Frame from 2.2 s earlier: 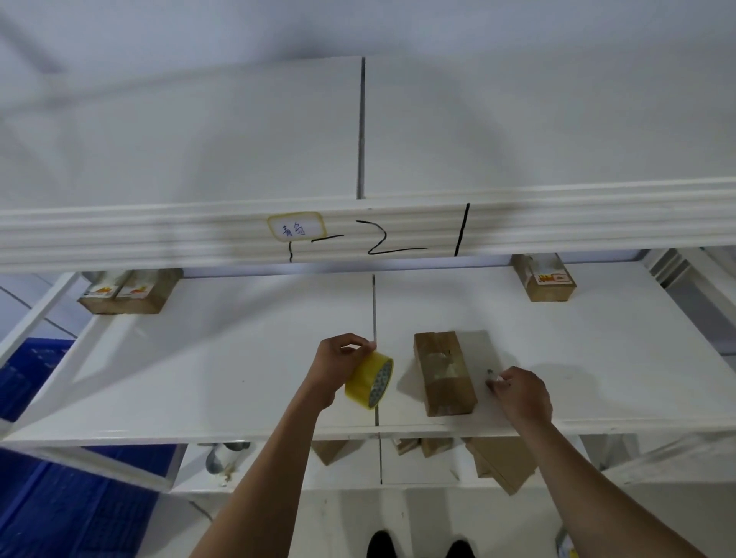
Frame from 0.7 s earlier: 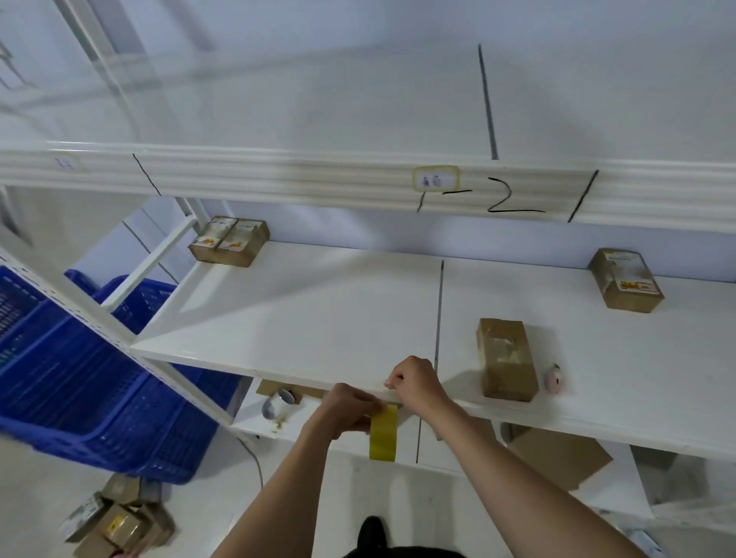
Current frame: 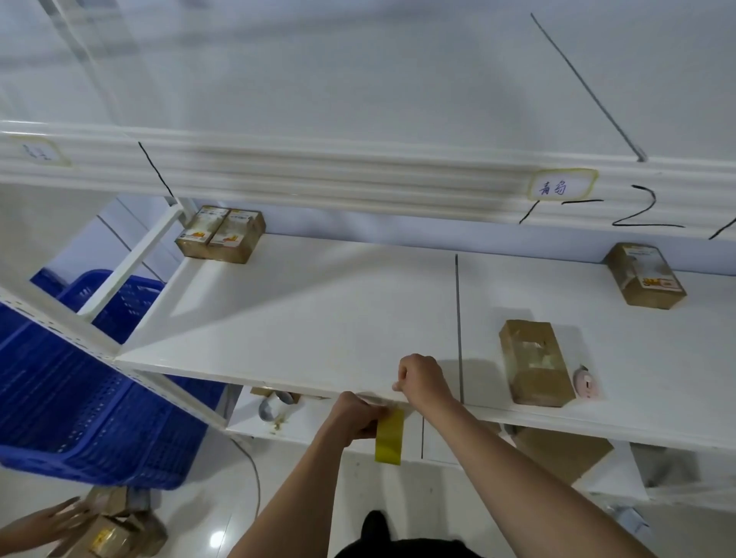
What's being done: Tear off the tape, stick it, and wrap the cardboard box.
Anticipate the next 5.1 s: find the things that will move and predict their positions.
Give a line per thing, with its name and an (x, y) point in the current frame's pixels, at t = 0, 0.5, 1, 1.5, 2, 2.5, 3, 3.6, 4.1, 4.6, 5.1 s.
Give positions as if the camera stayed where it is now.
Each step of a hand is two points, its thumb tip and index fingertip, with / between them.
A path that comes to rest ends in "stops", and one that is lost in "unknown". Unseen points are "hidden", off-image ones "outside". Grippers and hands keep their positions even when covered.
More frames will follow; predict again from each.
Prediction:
yellow tape roll: (390, 435) (387, 430) (387, 429) (396, 426) (406, 423) stops
cardboard box with black handwriting on label: (537, 364) (537, 364) (537, 364) (537, 364) (535, 364) (533, 364) (530, 364) (530, 363) (534, 362) (538, 332) (534, 311)
left hand: (397, 410)/(383, 417) (390, 412)/(383, 412) (382, 394)/(368, 414) (453, 359)/(447, 374) (519, 358)/(510, 365) (514, 360)/(506, 365) (508, 353)/(508, 365) (505, 364)/(504, 364) (509, 349)/(520, 365) (525, 303)/(504, 314) (532, 287)/(516, 292)
right hand: (399, 383)/(405, 385) (394, 385)/(410, 377) (416, 358)/(429, 371) (509, 328)/(514, 344) (541, 352)/(562, 341) (542, 356)/(554, 353) (539, 354)/(551, 359) (539, 354)/(545, 362) (545, 360)/(545, 369) (547, 318)/(548, 313) (549, 289)/(539, 295)

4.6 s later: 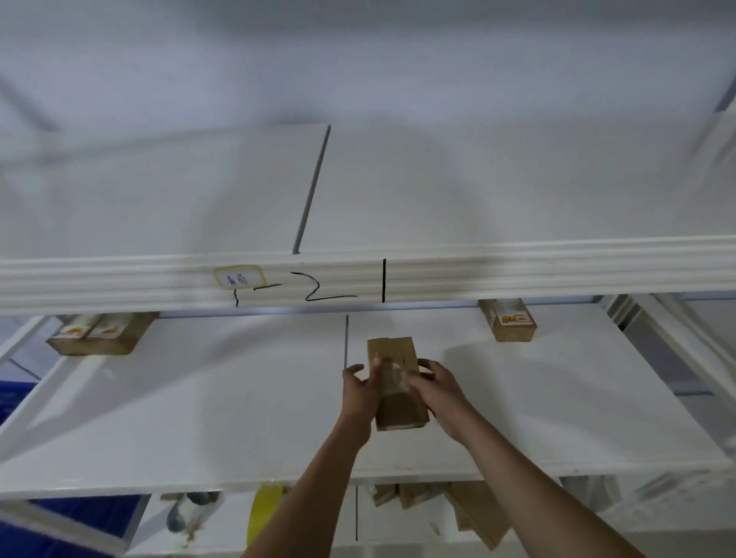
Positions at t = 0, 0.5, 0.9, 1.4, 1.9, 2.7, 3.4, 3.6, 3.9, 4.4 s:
cardboard box with black handwriting on label: (397, 383) (387, 364) (392, 356) (386, 362) (403, 362) (381, 371) (388, 372) (384, 367) (378, 375) (411, 380)
left hand: (379, 357)/(369, 369) (379, 341)/(375, 347) (374, 334)/(386, 341) (380, 354)/(374, 349) (382, 345)/(392, 346) (372, 348)/(380, 360) (375, 349)/(382, 360) (381, 360)/(382, 356) (380, 375)/(375, 362) (405, 379)/(398, 367)
right hand: (398, 368)/(407, 363) (390, 342)/(392, 347) (400, 329)/(403, 343) (388, 349)/(388, 347) (394, 344)/(420, 344) (386, 344)/(390, 354) (398, 344)/(397, 355) (393, 351)/(394, 350) (387, 366)/(385, 363) (422, 370)/(413, 360)

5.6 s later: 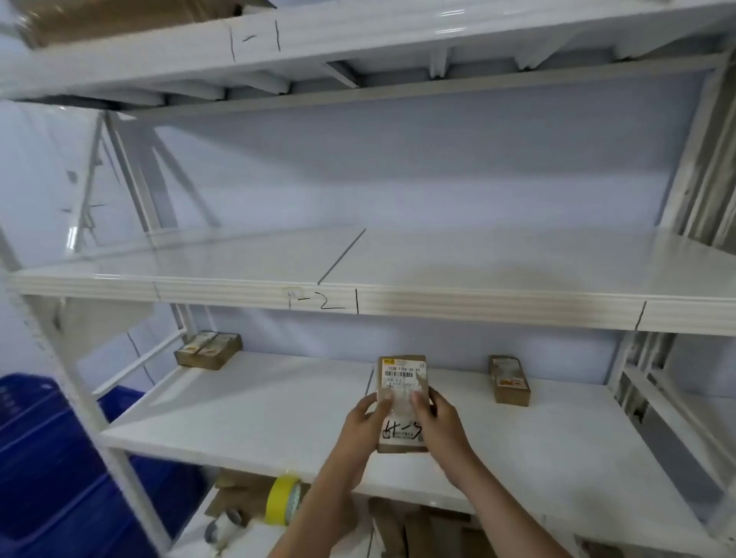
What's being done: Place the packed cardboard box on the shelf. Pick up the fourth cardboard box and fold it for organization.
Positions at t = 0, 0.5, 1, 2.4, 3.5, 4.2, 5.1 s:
cardboard box with black handwriting on label: (403, 403) (258, 415) (221, 372) (183, 375) (209, 343) hidden hidden
left hand: (393, 397)/(392, 395) (249, 427)/(247, 406) (211, 377)/(210, 364) (188, 397)/(203, 381) (217, 370)/(218, 348) (264, 371)/(275, 356) (448, 408)/(454, 385)
right hand: (415, 391)/(405, 387) (276, 402)/(280, 395) (237, 368)/(240, 361) (196, 406)/(221, 381) (220, 374)/(236, 348) (284, 381)/(304, 361) (487, 435)/(511, 410)

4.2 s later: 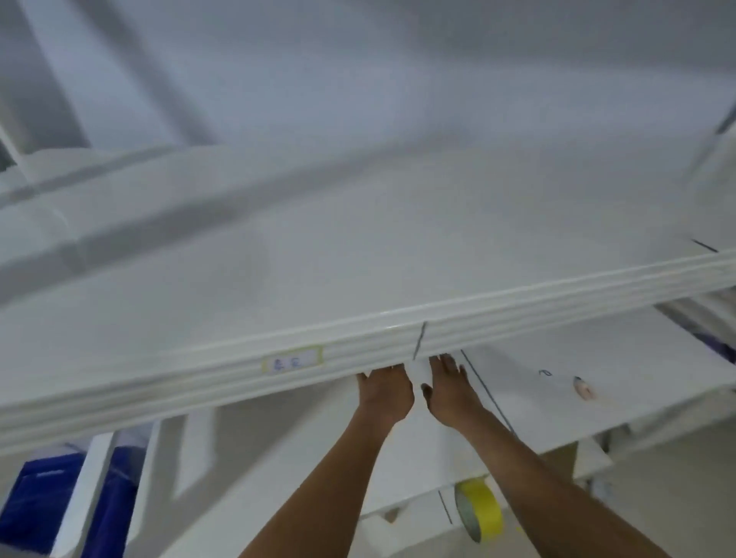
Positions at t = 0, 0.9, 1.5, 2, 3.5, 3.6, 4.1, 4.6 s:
cardboard box with orange-printed label: (621, 304) (621, 304) (621, 304) (606, 301) (594, 374) (590, 376) (588, 371) (587, 381)
left hand: (404, 377)/(397, 349) (639, 351)/(621, 324) (610, 322)/(588, 318) (600, 300)/(587, 301) (573, 366)/(561, 369) (569, 369)/(554, 371) (575, 371)/(556, 365) (577, 379)/(549, 373)
right hand: (426, 378)/(437, 343) (679, 365)/(684, 335) (639, 323)/(636, 309) (605, 299)/(596, 304) (585, 355)/(574, 370) (579, 361)/(564, 369) (575, 367)/(562, 363) (574, 371)/(564, 373)

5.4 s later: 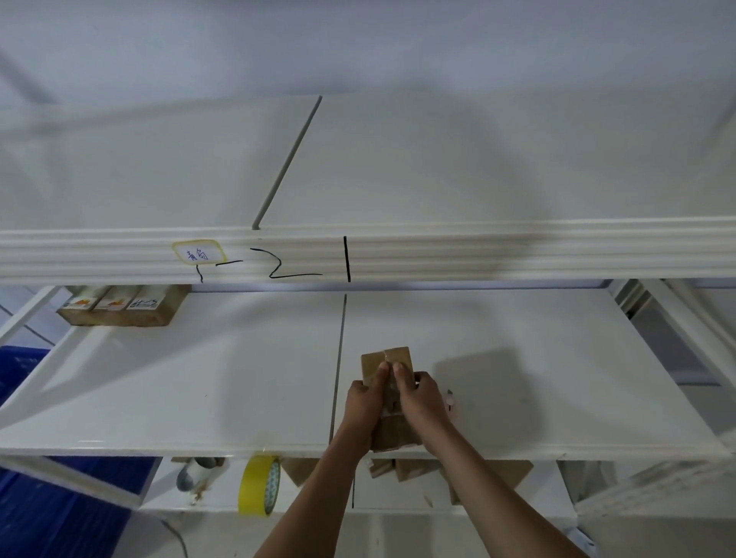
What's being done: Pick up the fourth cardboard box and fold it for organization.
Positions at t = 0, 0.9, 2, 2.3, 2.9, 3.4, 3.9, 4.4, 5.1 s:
cardboard box with orange-printed label: (390, 397) (392, 379) (409, 397) (401, 397) (406, 373) (389, 381) (391, 390) (387, 379) (387, 392)
left hand: (384, 364)/(388, 384) (395, 387)/(388, 380) (402, 379)/(400, 380) (397, 369)/(392, 371) (392, 356)/(397, 355) (382, 371)/(390, 376) (386, 378)/(369, 364) (388, 369)/(371, 361) (382, 375)/(377, 386)
right hand: (396, 361)/(402, 376) (395, 380)/(393, 389) (409, 379)/(404, 393) (403, 368)/(407, 375) (392, 346)/(420, 353) (398, 369)/(391, 387) (394, 378)/(397, 386) (409, 366)/(411, 372) (397, 371)/(393, 401)

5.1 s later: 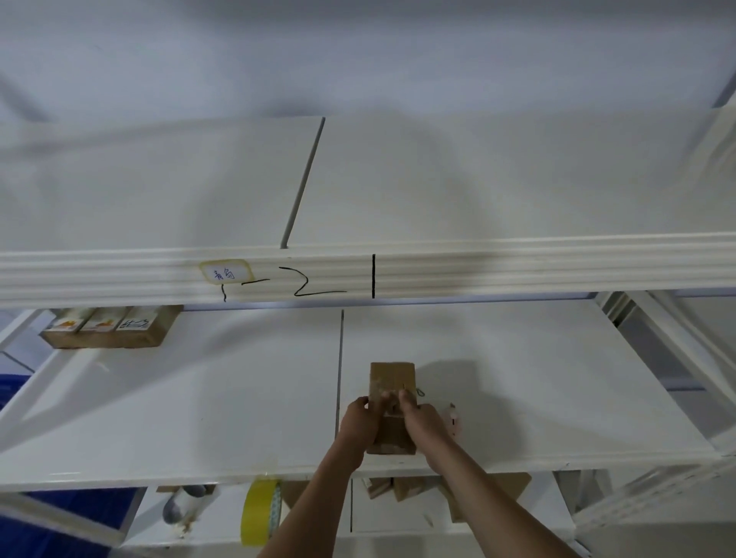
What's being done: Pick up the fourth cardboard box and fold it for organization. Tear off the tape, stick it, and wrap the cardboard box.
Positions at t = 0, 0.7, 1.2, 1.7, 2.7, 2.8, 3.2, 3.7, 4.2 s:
yellow tape roll: (261, 512) (261, 512) (261, 512) (261, 512) (262, 515) (257, 516) (262, 518) (262, 534) (263, 540)
small pink cutter: (453, 420) (451, 413) (450, 409) (401, 389) (282, 451) (277, 453) (278, 463) (271, 471) (267, 470)
left hand: (386, 391)/(381, 402) (382, 405)/(370, 400) (351, 418)/(359, 411) (314, 429)/(328, 423) (259, 487)/(245, 488) (256, 492)/(247, 490) (258, 491)/(257, 492) (259, 496)/(254, 508) (267, 503)/(267, 510)
right hand: (402, 386)/(398, 417) (431, 398)/(433, 404) (447, 416)/(462, 415) (399, 387)/(399, 388) (291, 442)/(289, 450) (287, 443)/(286, 449) (289, 454)/(287, 463) (281, 462)/(278, 471) (278, 461)/(276, 466)

